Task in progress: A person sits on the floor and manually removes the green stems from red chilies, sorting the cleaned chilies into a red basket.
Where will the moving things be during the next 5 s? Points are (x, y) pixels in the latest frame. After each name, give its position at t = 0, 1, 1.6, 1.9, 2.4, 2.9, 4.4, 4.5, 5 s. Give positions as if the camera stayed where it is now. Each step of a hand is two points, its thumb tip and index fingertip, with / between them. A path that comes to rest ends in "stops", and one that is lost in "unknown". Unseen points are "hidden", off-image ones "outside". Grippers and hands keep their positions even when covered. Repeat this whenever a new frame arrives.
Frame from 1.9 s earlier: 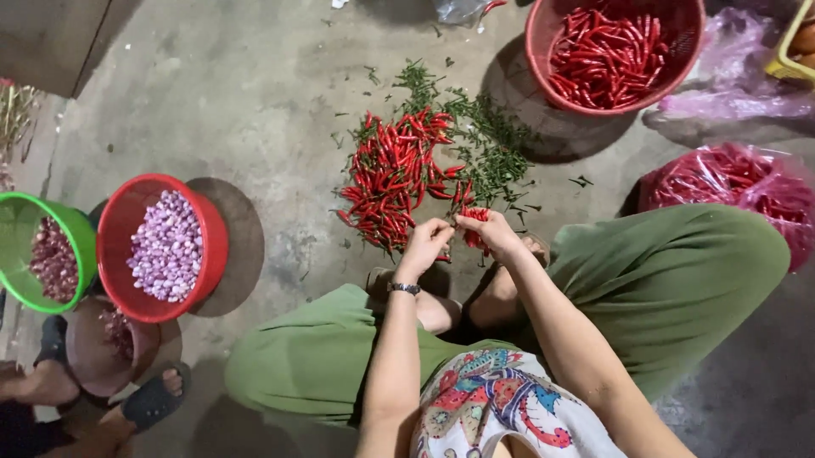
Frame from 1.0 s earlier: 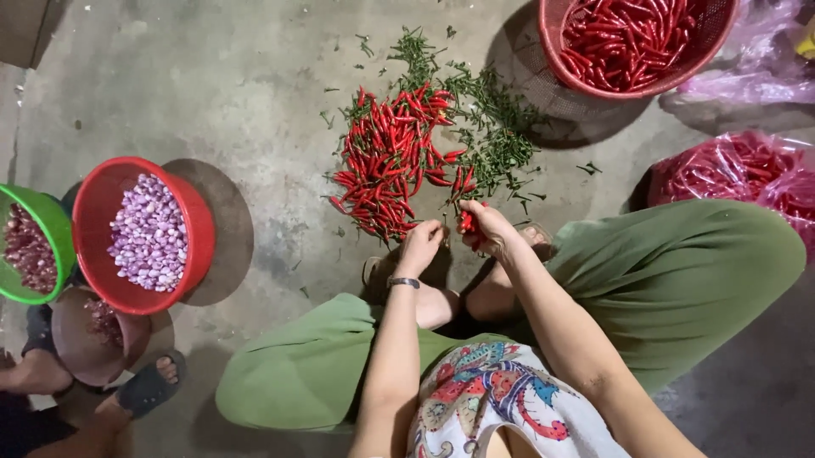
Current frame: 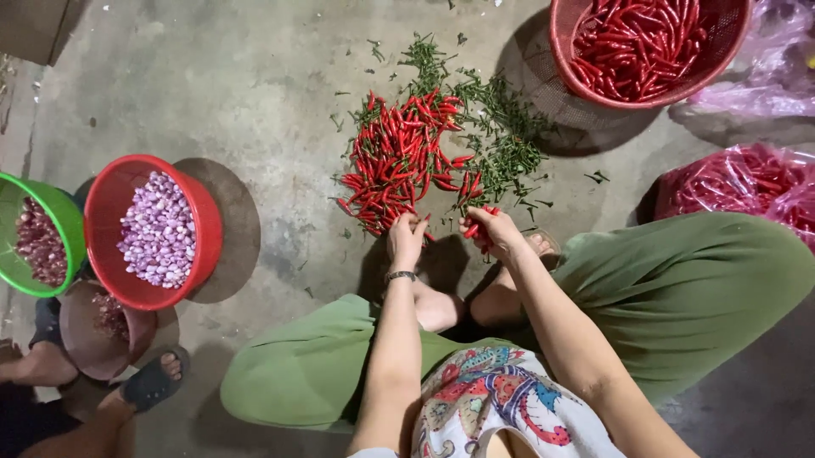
handful of red chilies: (478, 225) (495, 198) hidden hidden hidden hidden hidden hidden hidden
left hand: (426, 222)/(419, 221) (436, 239)/(431, 231) (464, 223)/(465, 213) (468, 226)/(466, 227) (472, 221)/(475, 230) (435, 210)/(435, 194) (452, 218)/(448, 219) (454, 219)/(453, 222) (407, 200)/(402, 195)
right hand: (468, 208)/(470, 216) (502, 172)/(493, 180) (465, 207)/(473, 216) (465, 201)/(469, 211) (463, 195)/(460, 211) (470, 205)/(469, 202) (460, 197)/(466, 206) (463, 195)/(464, 204) (465, 205)/(464, 208)

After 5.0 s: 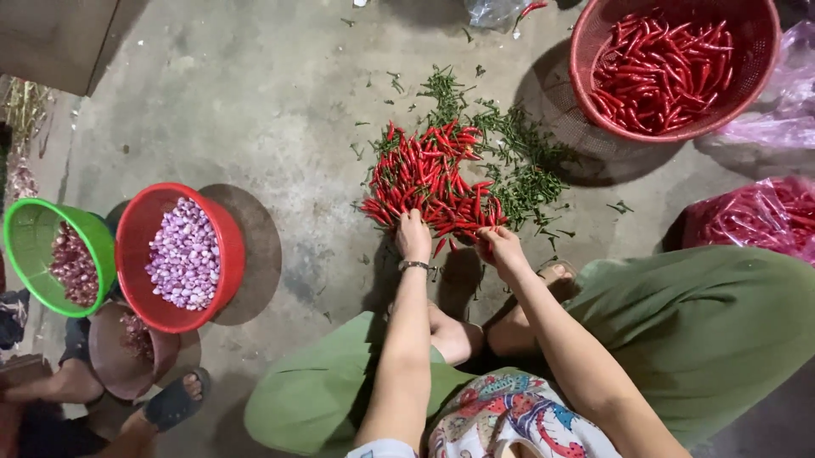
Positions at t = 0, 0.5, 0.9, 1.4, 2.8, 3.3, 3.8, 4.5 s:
handful of red chilies: (486, 238) (463, 236) (475, 231) (470, 234) (478, 246) (471, 237) (472, 251) (465, 238)
left hand: (423, 223)/(419, 219) (445, 241)/(445, 241) (446, 250)/(452, 255) (456, 244)/(460, 253) (430, 255)/(420, 244) (453, 245)/(451, 239) (464, 238)/(469, 240) (437, 245)/(439, 239)
right hand: (482, 229)/(481, 232) (449, 232)/(452, 234) (461, 228)/(460, 225) (456, 233)/(457, 234) (470, 239)/(470, 238) (456, 234)/(459, 233) (469, 226)/(469, 244) (447, 239)/(451, 231)

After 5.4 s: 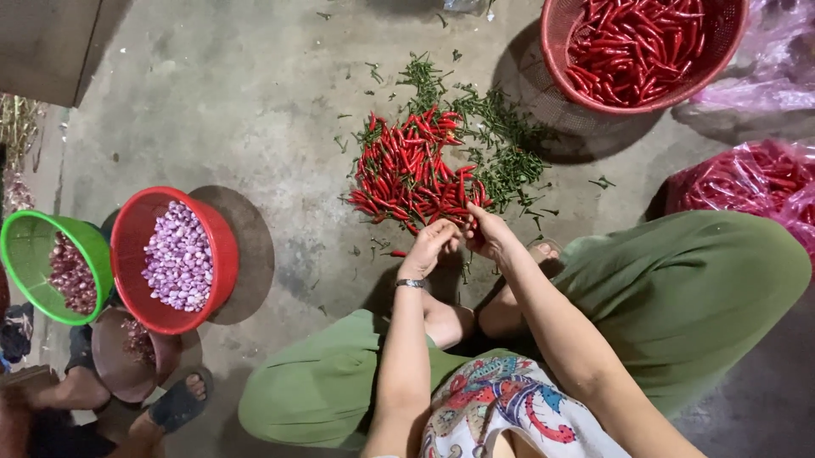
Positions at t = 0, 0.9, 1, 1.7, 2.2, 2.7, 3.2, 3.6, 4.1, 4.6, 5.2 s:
handful of red chilies: (471, 225) (472, 221) (472, 225) (471, 234) (502, 218) (509, 213) (516, 206) (543, 179) (498, 196) (483, 206) (491, 234)
left hand: (456, 225)/(461, 232) (440, 210)/(444, 215) (443, 218)/(434, 221) (474, 224)/(474, 219) (479, 228)/(481, 225) (489, 231)/(487, 236) (491, 257)/(490, 267) (468, 245)/(467, 249) (463, 218)/(462, 210) (461, 219)/(463, 229) (423, 242)/(416, 241)
right hand: (468, 201)/(471, 219) (471, 201)/(466, 214) (474, 201)/(472, 213) (456, 222)/(466, 226) (497, 198)/(494, 217) (492, 204)/(488, 207) (511, 186)/(505, 193) (525, 180)/(536, 180) (480, 196)/(484, 196) (464, 202)/(467, 205) (473, 229)/(475, 231)

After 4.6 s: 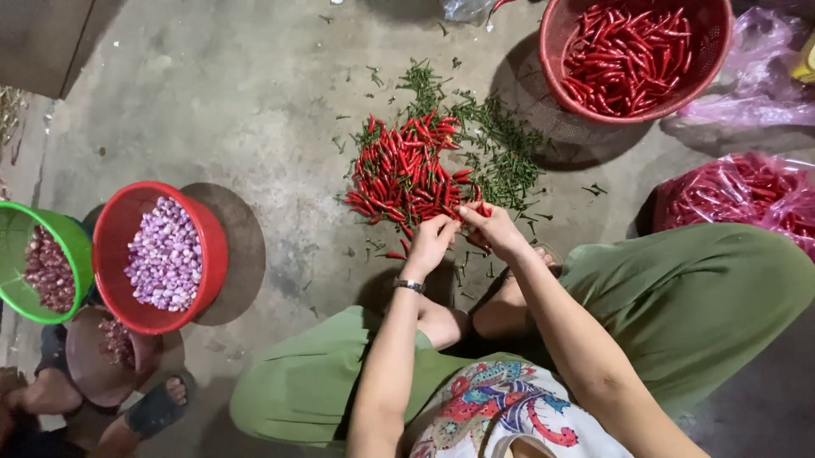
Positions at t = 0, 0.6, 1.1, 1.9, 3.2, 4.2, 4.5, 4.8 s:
handful of red chilies: (479, 212) (487, 240) (466, 226) (468, 229) (469, 230) (463, 232) (460, 226) (471, 216)
left hand: (456, 225)/(458, 235) (416, 247)/(409, 246) (443, 241)/(443, 236) (440, 243)/(439, 237) (447, 243)/(447, 238) (442, 245)/(440, 233) (435, 238)/(439, 241) (416, 230)/(418, 233)
right hand: (460, 209)/(463, 211) (470, 236)/(471, 237) (445, 225)/(447, 225) (450, 227)/(456, 226) (447, 231)/(454, 229) (443, 227)/(447, 227) (442, 228)/(446, 223) (454, 212)/(457, 211)

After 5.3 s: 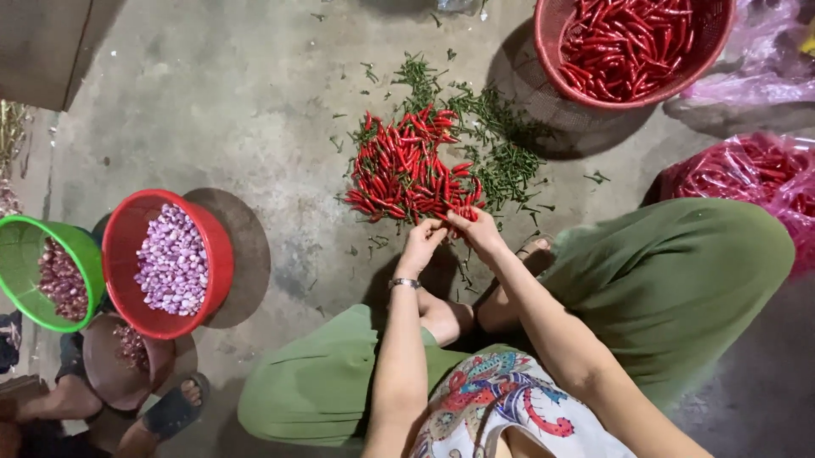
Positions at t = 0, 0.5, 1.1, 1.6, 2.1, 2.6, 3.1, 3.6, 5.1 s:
curved red chili: (515, 1) (515, 1) (515, 1) (515, 1) (515, 1) (515, 1) outside (572, 89) hidden
handful of red chilies: (465, 216) (481, 212) (484, 213) (563, 179) hidden hidden hidden hidden hidden
left hand: (444, 231)/(444, 226) (445, 250)/(444, 247) (463, 217)/(462, 219) (509, 223)/(510, 227) (539, 252)/(550, 251) (475, 174)/(480, 172) (494, 2)/outside (518, 123)/(516, 128) (500, 218)/(500, 211)
right hand: (446, 212)/(453, 218) (469, 191)/(472, 202) (471, 204)/(474, 211) (581, 148)/(568, 160) (550, 284)/(558, 275) (585, 217)/(602, 207) (607, 170)/(627, 171) (597, 175)/(616, 177) (548, 212)/(549, 210)

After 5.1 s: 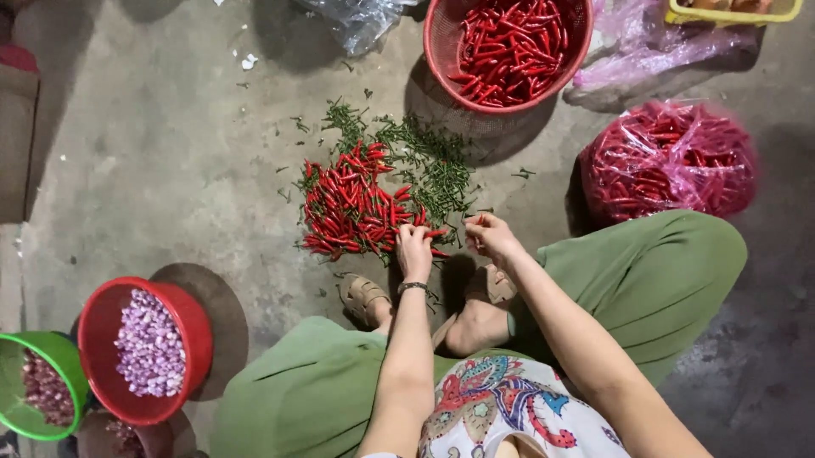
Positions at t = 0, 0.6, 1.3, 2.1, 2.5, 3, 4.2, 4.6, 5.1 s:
left hand: (431, 239)/(429, 233) (449, 215)/(453, 220) (443, 233)/(450, 211) (436, 227)/(442, 226) (439, 241)/(436, 235) (454, 236)/(459, 241) (432, 238)/(429, 225) (439, 233)/(434, 228) (467, 221)/(470, 227)
right hand: (464, 225)/(467, 223) (464, 200)/(460, 208) (445, 217)/(450, 221) (464, 200)/(462, 206) (452, 226)/(456, 221) (453, 211)/(463, 216) (457, 217)/(461, 216) (455, 223)/(459, 221) (467, 199)/(467, 212)

